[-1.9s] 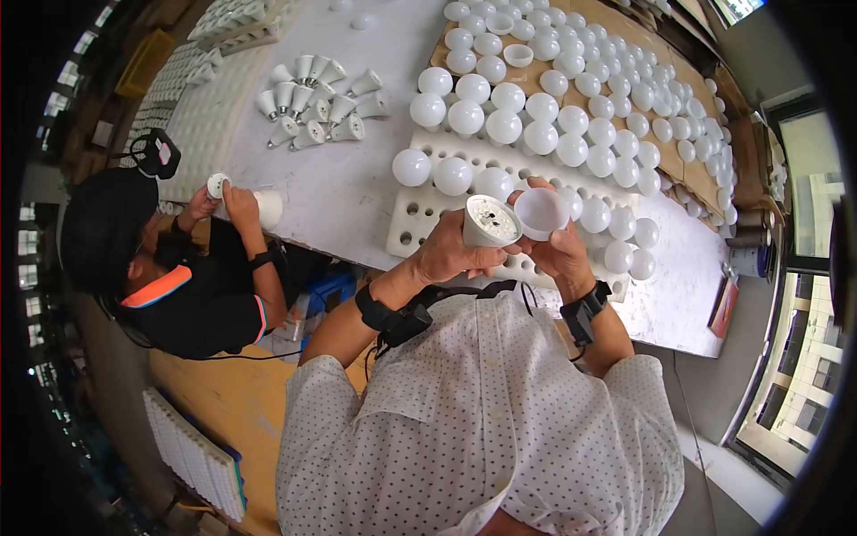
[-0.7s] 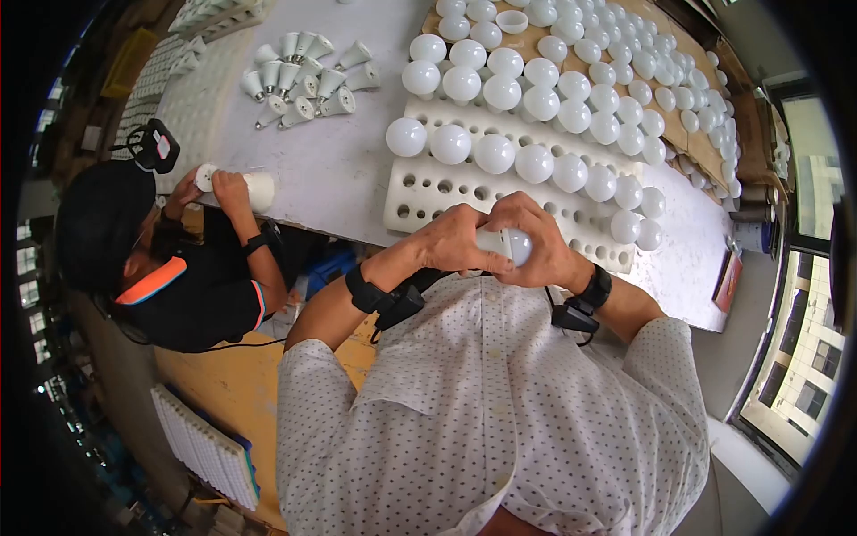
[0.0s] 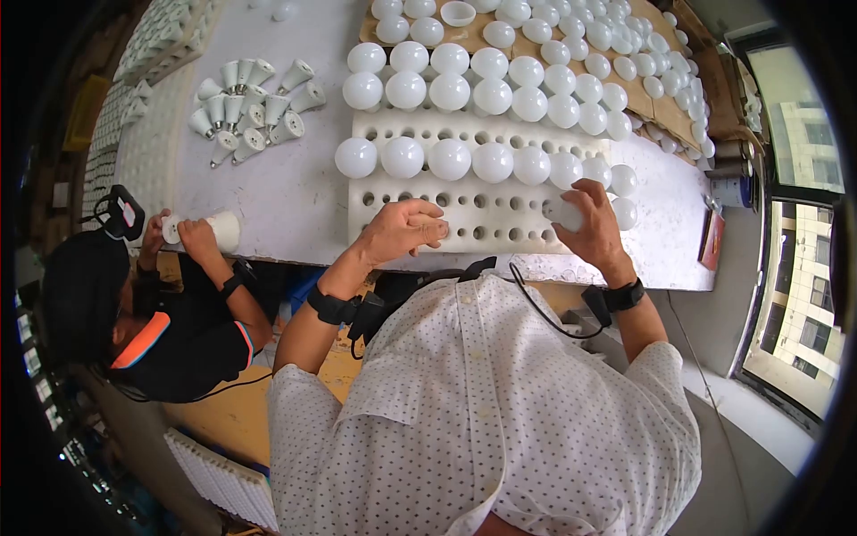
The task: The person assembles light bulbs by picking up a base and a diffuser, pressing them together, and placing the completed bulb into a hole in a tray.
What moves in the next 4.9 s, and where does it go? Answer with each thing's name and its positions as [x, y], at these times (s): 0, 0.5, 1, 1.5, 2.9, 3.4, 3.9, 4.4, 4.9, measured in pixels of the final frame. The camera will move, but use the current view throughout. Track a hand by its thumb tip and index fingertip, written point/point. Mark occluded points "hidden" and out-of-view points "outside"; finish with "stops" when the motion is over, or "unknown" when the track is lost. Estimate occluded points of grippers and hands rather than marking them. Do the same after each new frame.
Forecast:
white LED bulb base: [287, 129] [287, 129] [283, 126] [286, 138] [446, 228] [450, 246] [460, 241] [454, 242] hidden
white dome diffuser: hidden hidden [502, 32] [558, 96] [479, 220] [483, 241] [490, 239] [484, 220] [532, 200]
left hand: [445, 229]/[441, 214] [410, 200]/[411, 187] [278, 148]/[267, 131] [302, 144]/[282, 138] [462, 261]/[451, 234] [460, 273]/[453, 239] [475, 265]/[461, 256] [445, 206]/[475, 233] [344, 199]/[356, 193]
right hand: [561, 226]/[566, 194] [524, 69]/[525, 47] [496, 41]/[492, 11] [557, 104]/[547, 66] [470, 265]/[449, 195] [460, 270]/[443, 229] [470, 269]/[465, 231] [466, 254]/[468, 194] [519, 211]/[516, 174]

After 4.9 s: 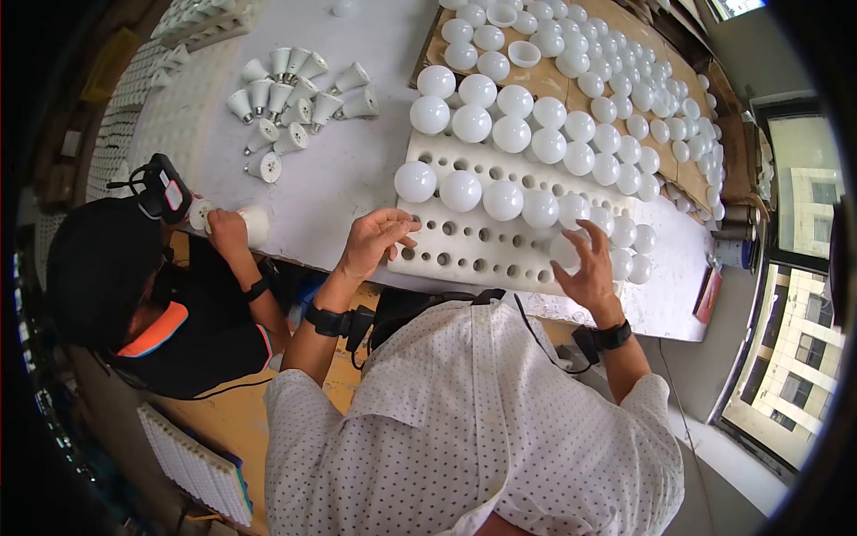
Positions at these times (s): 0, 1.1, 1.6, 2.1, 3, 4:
white LED bulb base: [265, 167] [341, 170] [348, 172] [500, 250] [493, 286] [498, 277]
white dome diffuser: hidden [602, 109] [591, 197] [547, 223] [514, 274] [524, 262]
left hand: [402, 223]/[412, 218] [332, 189]/[329, 167] [357, 185]/[342, 168] [509, 282]/[516, 248] [502, 315]/[488, 281] [508, 287]/[503, 280]
right hand: [559, 259]/[565, 227] [587, 118]/[601, 97] [617, 215]/[597, 171] [563, 260]/[543, 195] [509, 312]/[501, 257] [510, 293]/[519, 250]

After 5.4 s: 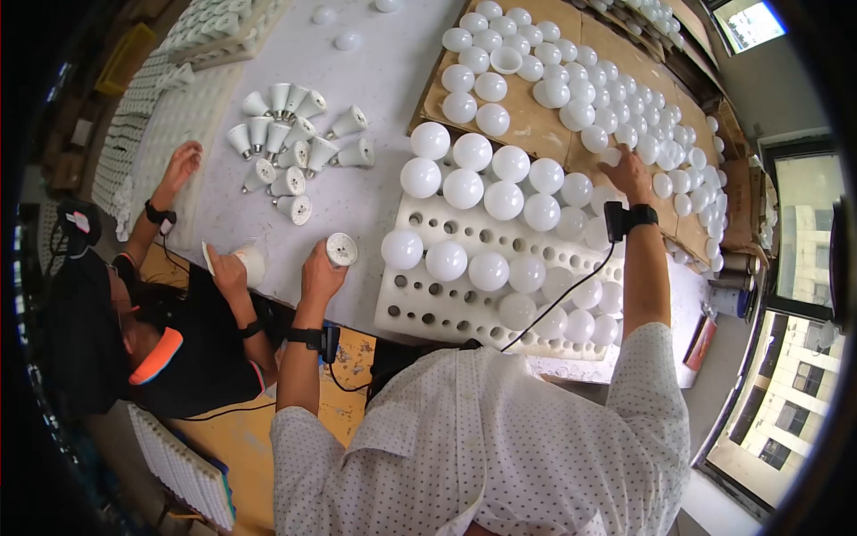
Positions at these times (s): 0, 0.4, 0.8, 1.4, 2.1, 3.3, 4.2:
white LED bulb base: [340, 251] [397, 301] [485, 349] [469, 369] [467, 379] hidden hidden
white dome diffuser: [609, 157] [585, 232] [539, 295] [502, 330] [497, 341] [480, 304] [480, 304]
white LED bulb base: [293, 208] [293, 208] [293, 208] [293, 208] [293, 208] [309, 218] [369, 268]
left hand: [341, 262]/[328, 239] [406, 317]/[417, 278] [489, 370]/[498, 340] [480, 385]/[474, 356] [478, 386]/[469, 365] [303, 229]/[299, 205] [382, 289]/[387, 261]
right hand: [602, 167]/[619, 148] [584, 275]/[587, 213] [545, 359]/[535, 283] [481, 392]/[480, 334] [474, 380]/[474, 364] [539, 159]/[545, 136] [560, 237]/[552, 168]

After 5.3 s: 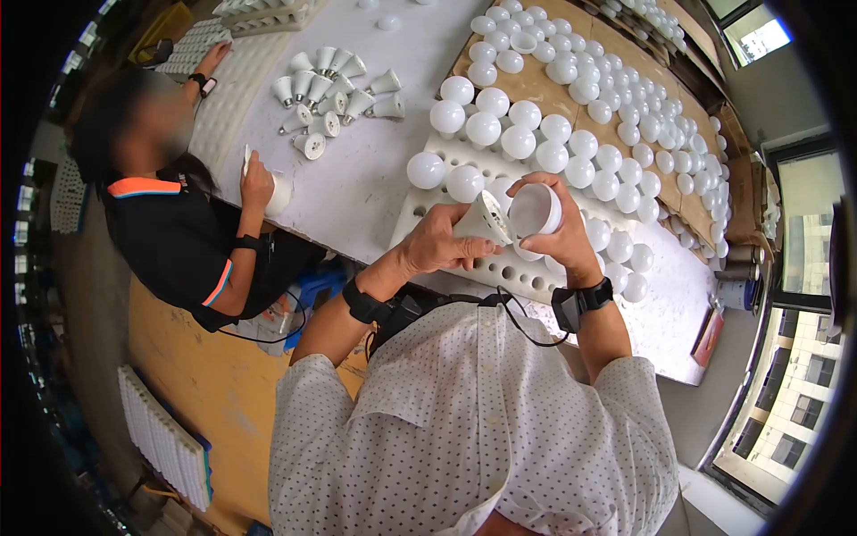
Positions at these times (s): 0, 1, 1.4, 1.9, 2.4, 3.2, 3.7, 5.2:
white LED bulb base: [482, 221] [464, 252] [446, 208] hidden hidden hidden hidden hidden
white dome diffuser: [534, 212] [500, 255] [486, 208] [451, 214] stops
white LED bulb base: [311, 145] [311, 145] [311, 145] [317, 152] [337, 184] [414, 184] [486, 208] [467, 233]
white dome diffuser: hidden hidden hidden hidden hidden [546, 135] [546, 195] [488, 228]
left hand: [492, 245]/[497, 234] [479, 275]/[474, 258] [387, 175]/[388, 172] [305, 162]/[301, 139] [324, 174]/[324, 150] [420, 178]/[427, 157] [506, 229]/[508, 213] [466, 250]/[463, 241]
right hand: [519, 246]/[525, 181] [481, 270]/[479, 234] [481, 225]/[473, 187] [470, 198]/[461, 171] [486, 79]/[483, 57] [551, 144]/[539, 102] [565, 215]/[542, 158] [464, 253]/[463, 211]

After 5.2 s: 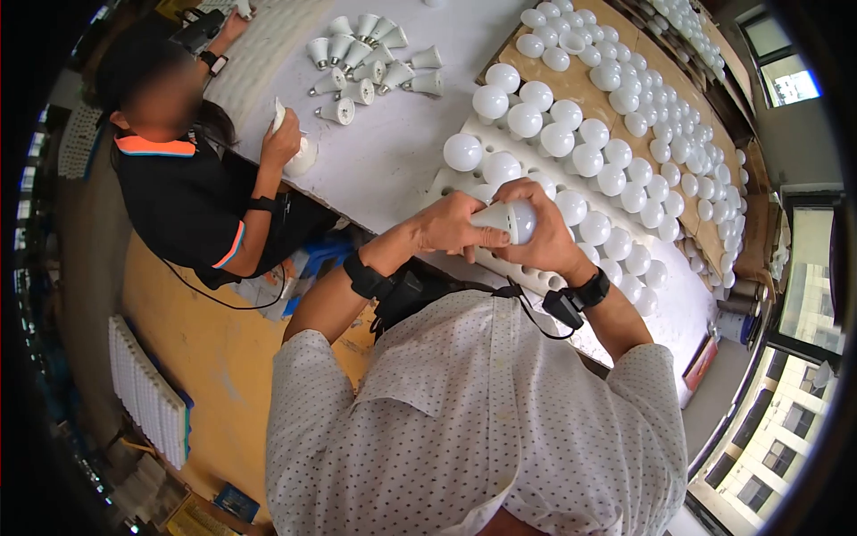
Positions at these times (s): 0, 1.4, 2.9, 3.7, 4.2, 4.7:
white dome diffuser: [521, 221] [445, 182] stops
white LED bulb base: [337, 111] [366, 128] [556, 220] [505, 234] [510, 239] [462, 207]
white dome diffuser: hidden [626, 102] [579, 217] [519, 243] [520, 251] [489, 212]
left hand: [503, 240]/[497, 231] [354, 154]/[351, 131] [528, 239]/[536, 224] [517, 256]/[496, 239] [515, 259]/[501, 239] [413, 148]/[409, 146]
right hand: [499, 243]/[506, 200] [621, 111]/[640, 93] [601, 239]/[571, 181] [504, 268]/[507, 211] [500, 262]/[503, 228] [481, 232]/[477, 193]

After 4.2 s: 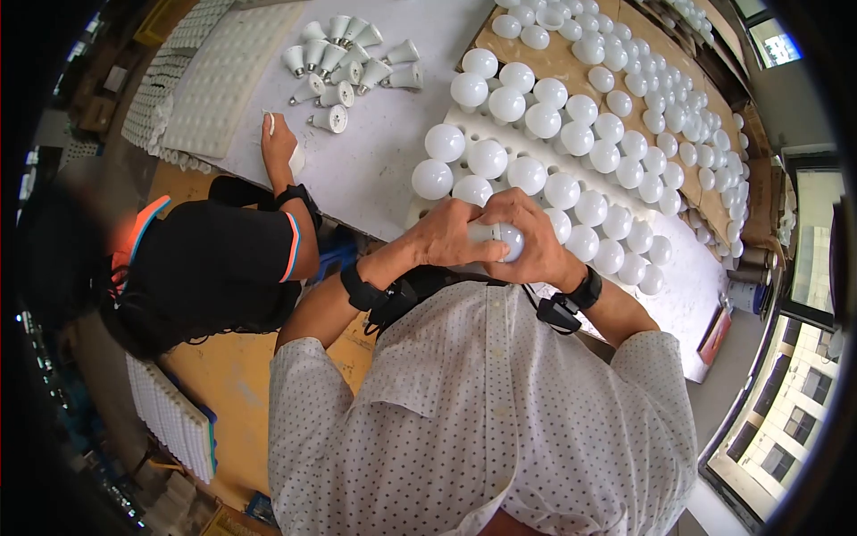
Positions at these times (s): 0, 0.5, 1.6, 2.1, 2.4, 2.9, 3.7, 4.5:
white LED bulb base: [483, 237] [451, 203] hidden hidden hidden hidden hidden hidden
white dome diffuser: [509, 243] [472, 205] [417, 213] stops
white LED bulb base: [331, 119] [331, 119] [357, 146] [363, 126] [518, 188] [510, 221] [497, 253] [459, 267]
white dome diffuser: hidden hidden [618, 100] [631, 117] [581, 181] [559, 212] [524, 258] [494, 258]
left hand: [502, 252]/[490, 231] [391, 148]/[388, 146] [357, 162]/[346, 141] [380, 143]/[386, 120] [519, 225]/[528, 195] [522, 252]/[522, 224] [504, 273]/[500, 246] [487, 233]/[492, 248]
right hand: [489, 255]/[487, 221] [467, 226]/[457, 187] [609, 107]/[624, 90] [632, 128]/[634, 95] [603, 205]/[575, 146] [553, 245]/[552, 175] [502, 270]/[501, 235] [477, 269]/[459, 221]

